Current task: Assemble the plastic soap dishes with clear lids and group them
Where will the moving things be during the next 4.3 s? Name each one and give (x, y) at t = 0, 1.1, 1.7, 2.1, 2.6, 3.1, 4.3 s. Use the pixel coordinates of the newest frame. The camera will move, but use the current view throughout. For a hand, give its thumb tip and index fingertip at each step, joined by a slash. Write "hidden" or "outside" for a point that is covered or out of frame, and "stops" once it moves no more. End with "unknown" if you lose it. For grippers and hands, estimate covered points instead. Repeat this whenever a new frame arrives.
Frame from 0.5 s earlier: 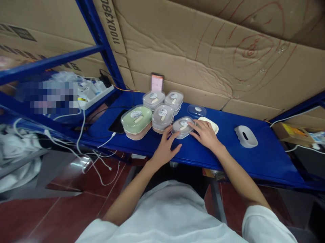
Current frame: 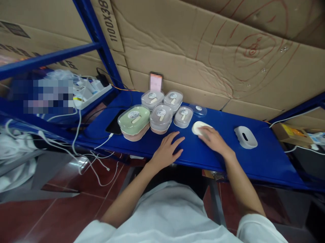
cream soap dish tray: (202, 129) (187, 142) (190, 149) (188, 144) (187, 143) hidden hidden
gray slotted soap dish body: (246, 137) (245, 136) (192, 140) (188, 141) (188, 141) (184, 142) (190, 137)
clear lid with sticker: (199, 109) (199, 109) (199, 109) (199, 109) (201, 129) (185, 138) (189, 135)
left hand: (181, 149)/(185, 139) (180, 149)/(183, 143) (180, 150)/(187, 140) (181, 150)/(184, 146) (180, 149)/(180, 143) (180, 147)/(179, 131) (180, 146)/(179, 132)
right hand: (200, 135)/(198, 126) (238, 140)/(244, 134) (198, 150)/(193, 142) (195, 150)/(191, 141) (209, 136)/(206, 127) (193, 150)/(188, 139) (200, 137)/(200, 123)

